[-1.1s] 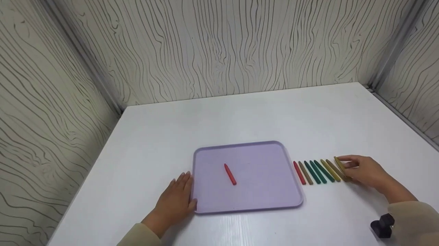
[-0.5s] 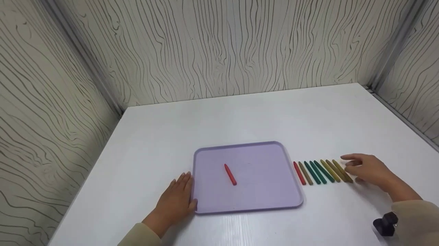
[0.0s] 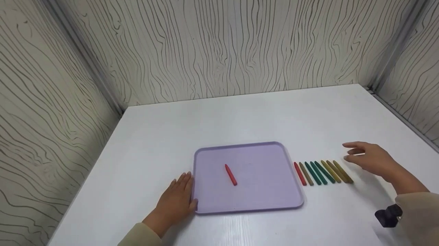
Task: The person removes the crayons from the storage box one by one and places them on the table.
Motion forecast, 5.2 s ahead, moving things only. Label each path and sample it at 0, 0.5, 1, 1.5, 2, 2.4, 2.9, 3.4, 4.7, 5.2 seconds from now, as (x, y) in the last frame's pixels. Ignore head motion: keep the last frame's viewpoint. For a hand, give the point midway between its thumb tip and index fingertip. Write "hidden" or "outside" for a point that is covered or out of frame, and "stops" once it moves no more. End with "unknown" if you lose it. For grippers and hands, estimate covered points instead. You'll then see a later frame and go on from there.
red crayon: (231, 175) (231, 175) (231, 175) (231, 175) (231, 175) (231, 175) (231, 173) (228, 173) (257, 154) (292, 153)
right hand: (348, 157) (326, 149) (294, 149) (264, 154) (242, 165) (233, 173) (233, 178) (235, 179) (263, 162) (297, 161)

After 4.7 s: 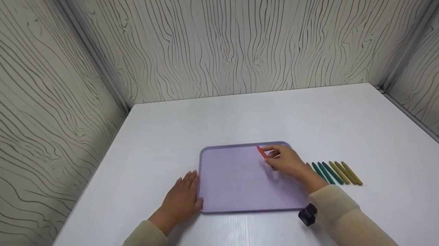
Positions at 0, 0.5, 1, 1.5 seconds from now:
red crayon: (263, 154) (300, 153) (332, 158) hidden
right hand: (270, 161) (304, 161) (337, 167) unknown

